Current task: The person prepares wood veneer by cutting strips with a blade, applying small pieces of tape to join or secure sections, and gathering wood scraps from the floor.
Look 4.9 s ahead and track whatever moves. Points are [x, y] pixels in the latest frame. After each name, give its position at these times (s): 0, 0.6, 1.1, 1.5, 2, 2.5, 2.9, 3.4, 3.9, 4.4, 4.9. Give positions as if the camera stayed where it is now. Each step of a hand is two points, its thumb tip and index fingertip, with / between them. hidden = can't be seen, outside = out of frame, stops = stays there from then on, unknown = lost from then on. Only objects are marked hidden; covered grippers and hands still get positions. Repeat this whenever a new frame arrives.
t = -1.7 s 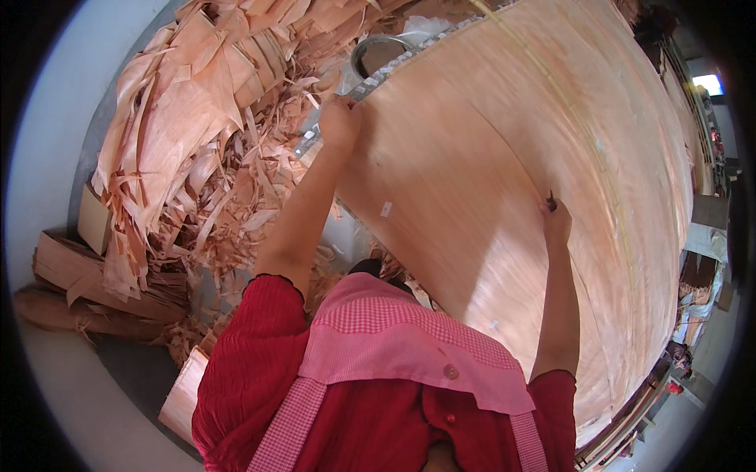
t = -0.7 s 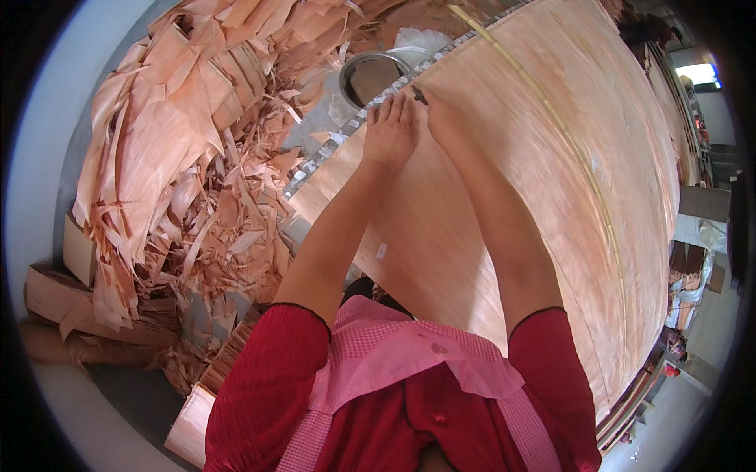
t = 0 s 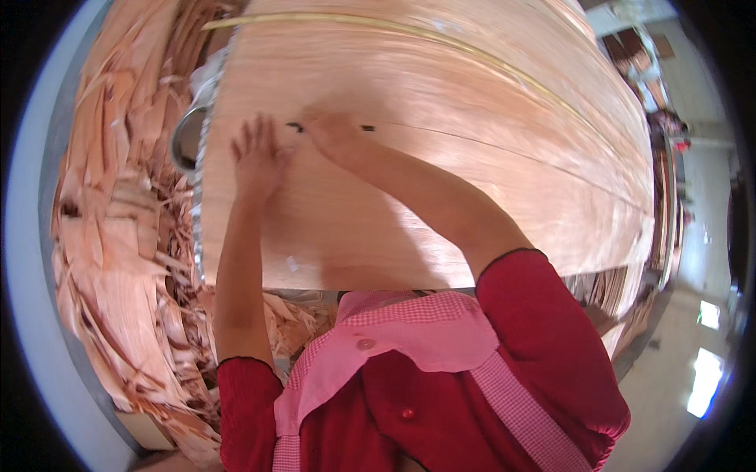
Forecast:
black knife blade: [328, 126] [485, 149] [559, 172] [601, 194] [627, 210] [623, 218] [636, 228] [633, 230] [642, 229] [649, 229] [655, 199]
narrow tapered veneer strip: hidden hidden hidden hidden hidden hidden hidden hidden hidden [640, 219] [647, 203]
left hand: [283, 145]/[267, 117] [432, 163]/[416, 134] [539, 185]/[537, 160] [566, 191]/[571, 175] [594, 202]/[595, 189] [616, 216]/[618, 204] [622, 215]/[620, 204] [628, 234]/[634, 219] [633, 233]/[638, 225] stops
right hand: [320, 130]/[321, 124] [485, 152]/[474, 144] [561, 171]/[554, 163] [601, 195]/[597, 187] [626, 207]/[622, 202] [624, 223]/[621, 217] [634, 230]/[631, 225] [633, 232]/[631, 229] [641, 230]/[640, 227] [649, 229]/[649, 223] [653, 204]/[651, 202]

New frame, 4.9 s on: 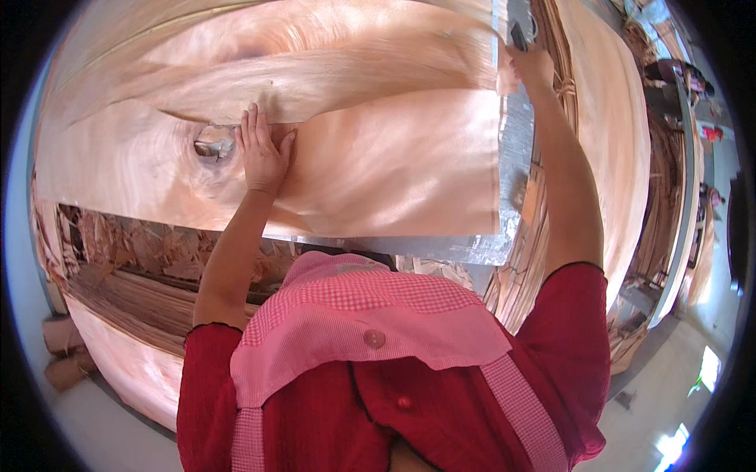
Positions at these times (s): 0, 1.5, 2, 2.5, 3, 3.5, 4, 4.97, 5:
black knife blade: [520, 40] [522, 140] [463, 317] [404, 329] [501, 271] [499, 170] [505, 151] [499, 166] [497, 163]
narrow tapered veneer strip: [331, 26] [352, 40] stops
left hand: [292, 133]/[266, 108] [294, 131]/[277, 108] [282, 153]/[278, 132] [326, 329]/[329, 325] [459, 156]/[466, 132] [465, 144]/[489, 124] [466, 147]/[485, 135] [478, 145]/[489, 134] [476, 145]/[488, 135]
right hand: [507, 54]/[513, 56] [512, 124]/[513, 125] [443, 317]/[442, 306] [393, 339]/[396, 331] [484, 275]/[484, 271] [487, 154]/[488, 152] [494, 162]/[497, 165] [491, 144]/[488, 148] [489, 143]/[485, 147]

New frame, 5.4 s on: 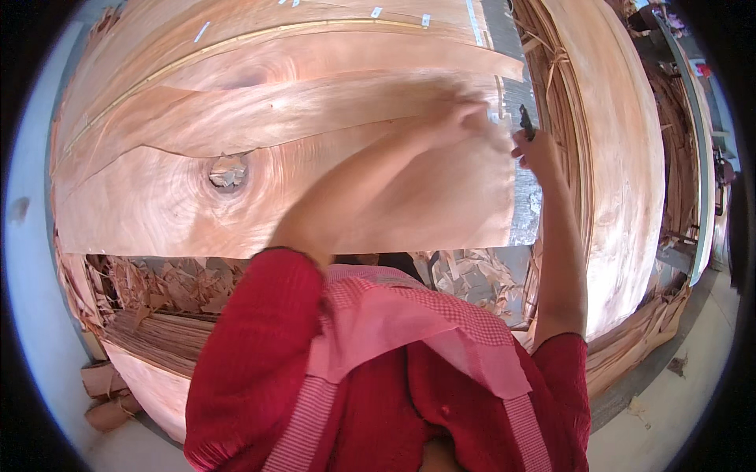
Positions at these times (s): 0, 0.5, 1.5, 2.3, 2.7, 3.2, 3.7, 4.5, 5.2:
black knife blade: [527, 125] [418, 152] [257, 199] [193, 156] [165, 144] [167, 149] [261, 159] [371, 178] [511, 172]
short white tape strip: [502, 139] [399, 155] [240, 202] [184, 155] [160, 148] [157, 138] [243, 170] [344, 156] hidden
left hand: [469, 135]/[477, 107] [383, 148]/[385, 125] [202, 176]/[190, 159] [159, 152]/[156, 137] [156, 146]/[148, 128] [152, 145]/[151, 132] [162, 148]/[165, 136] [324, 154]/[324, 134] [486, 139]/[481, 105]
right hand: [510, 138]/[512, 142] [398, 139]/[398, 145] [242, 202]/[248, 205] [180, 159]/[190, 161] [154, 137]/[156, 142] [157, 144]/[157, 150] [240, 152]/[250, 150] [350, 165]/[349, 162] [502, 187]/[510, 173]

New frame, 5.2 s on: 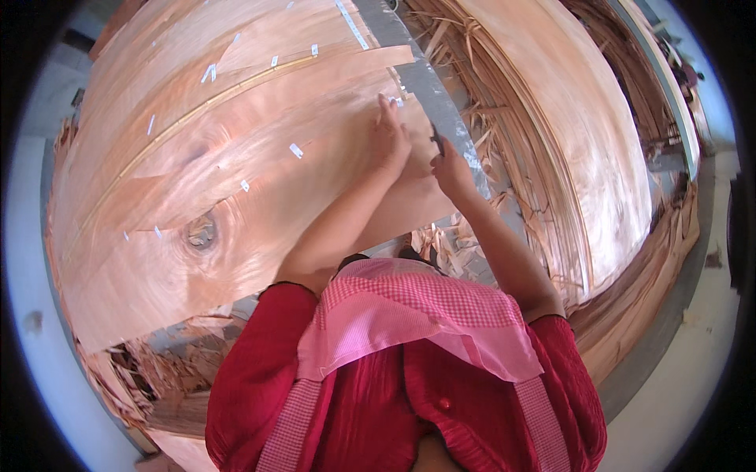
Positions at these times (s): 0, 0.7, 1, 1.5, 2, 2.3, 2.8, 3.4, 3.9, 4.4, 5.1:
black knife blade: [438, 142] [417, 128] [424, 123] [423, 124] [420, 125] [422, 126] [432, 144] [449, 189] [494, 212] [456, 146] [522, 109]
left hand: [397, 124]/[376, 97] [409, 126]/[394, 101] [403, 124]/[390, 99] [414, 124]/[396, 100] [409, 125]/[398, 103] [415, 126]/[400, 101] [421, 137]/[416, 110] [439, 161]/[441, 131] [420, 149]/[403, 117] [430, 220]/[429, 185] [398, 199]/[380, 182]
right hand: [435, 159]/[439, 144] [426, 138]/[423, 121] [428, 141]/[432, 114] [430, 137]/[427, 115] [428, 140]/[425, 116] [432, 141]/[426, 117] [442, 163]/[438, 138] [455, 214]/[458, 182] [479, 229]/[502, 204] [453, 166]/[457, 148] [511, 115]/[507, 114]

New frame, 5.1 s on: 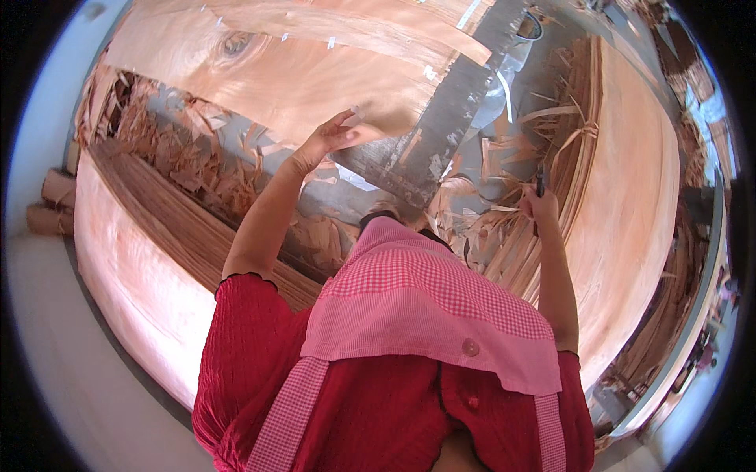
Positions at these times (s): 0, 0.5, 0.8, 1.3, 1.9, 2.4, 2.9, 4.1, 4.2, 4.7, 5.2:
black knife blade: [539, 195] [409, 111] [384, 121] [533, 92] [602, 43] [536, 46] [565, 13] [518, 60] [494, 94] [416, 62] [428, 70]
long white tape strip: [506, 94] [506, 94] [506, 94] [505, 92] [558, 52] [532, 60] [532, 17] [508, 96] [488, 121] [421, 91] [483, 88]
left hand: [346, 124]/[356, 109] [390, 157]/[396, 144] [410, 164]/[394, 141] [436, 137]/[424, 119] [528, 62]/[523, 57] [530, 50]/[527, 55] [521, 31]/[515, 36] [506, 145]/[501, 149] [495, 116]/[494, 121] [400, 122]/[392, 134] [472, 100]/[429, 81]
right hand: [523, 187]/[522, 186] [407, 133]/[409, 136] [400, 125]/[401, 120] [515, 82]/[515, 80] [595, 47]/[593, 49] [538, 50]/[533, 51] [551, 8]/[549, 4] [516, 67]/[503, 70] [506, 100]/[492, 104] [431, 75]/[435, 71] [445, 85]/[448, 86]

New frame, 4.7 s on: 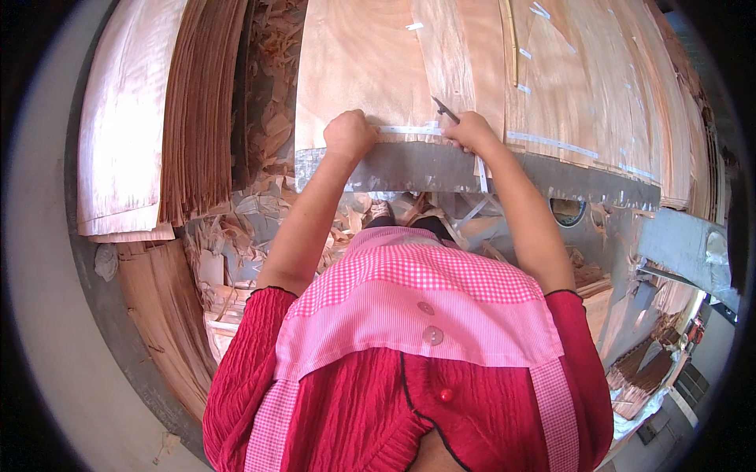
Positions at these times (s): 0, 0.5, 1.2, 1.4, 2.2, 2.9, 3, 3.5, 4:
black knife blade: [448, 112] [450, 128] [505, 260] [535, 234] [488, 43] outside outside outside outside
narrow tapered veneer strip: [487, 65] [487, 65] [487, 65] [487, 65] [482, 24] outside outside outside outside
long white tape strip: [419, 131] [467, 189] [466, 220] [427, 248] [376, 101] [356, 79] stops
left hand: [372, 129]/[359, 128] [436, 184]/[430, 134] [327, 120]/[332, 85] [253, 117]/[254, 97] outside outside outside outside outside
right hand: [443, 132]/[451, 135] [443, 152]/[446, 155] [487, 239]/[486, 242] [532, 220]/[537, 216] [479, 41]/[501, 40] outside outside outside outside

